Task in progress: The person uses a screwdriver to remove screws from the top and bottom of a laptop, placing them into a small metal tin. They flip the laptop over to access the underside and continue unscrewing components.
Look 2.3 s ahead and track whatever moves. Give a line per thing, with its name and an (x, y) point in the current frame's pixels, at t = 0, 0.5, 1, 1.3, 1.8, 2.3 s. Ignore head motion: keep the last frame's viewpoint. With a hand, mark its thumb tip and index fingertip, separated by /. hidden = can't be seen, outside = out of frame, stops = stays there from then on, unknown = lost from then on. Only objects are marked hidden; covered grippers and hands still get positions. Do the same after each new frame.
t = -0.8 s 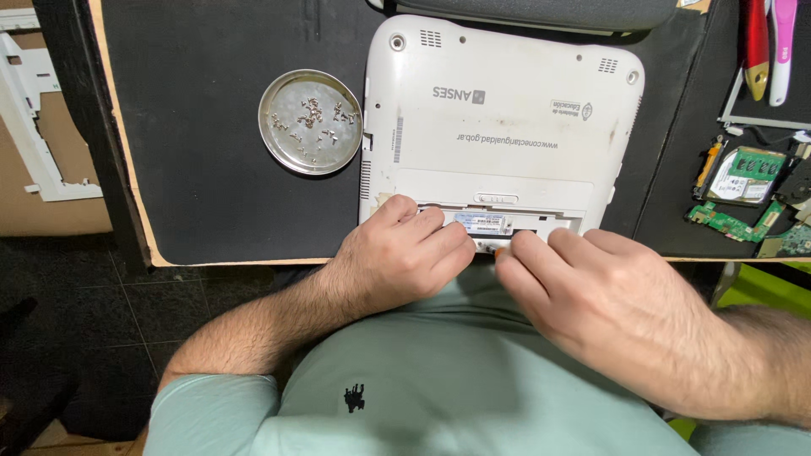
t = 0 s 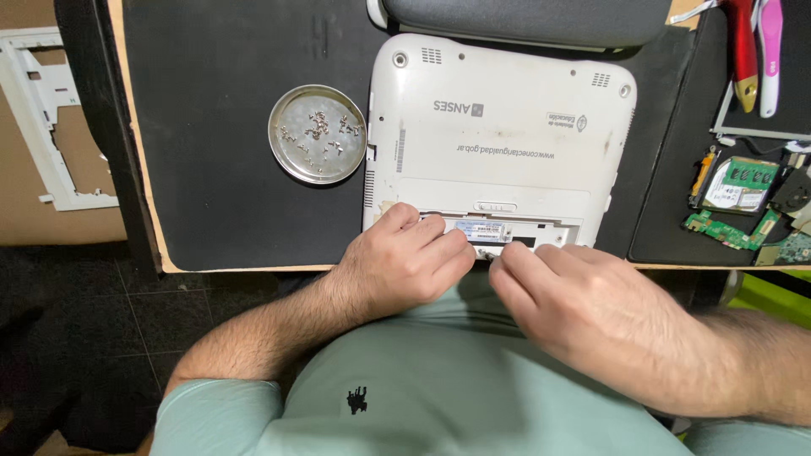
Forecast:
red and orange screwdriver: hidden hidden hidden hidden (606, 238) (645, 205)
left hand: (456, 232)/(442, 263) (456, 233)/(443, 261) (455, 234)/(442, 262) (458, 233)/(447, 262) (483, 245)/(484, 259) (410, 230)/(371, 179)
right hand: (539, 275)/(528, 290) (536, 272)/(533, 293) (521, 274)/(524, 294) (521, 272)/(525, 292) (591, 237)/(593, 224) (596, 201)/(621, 183)

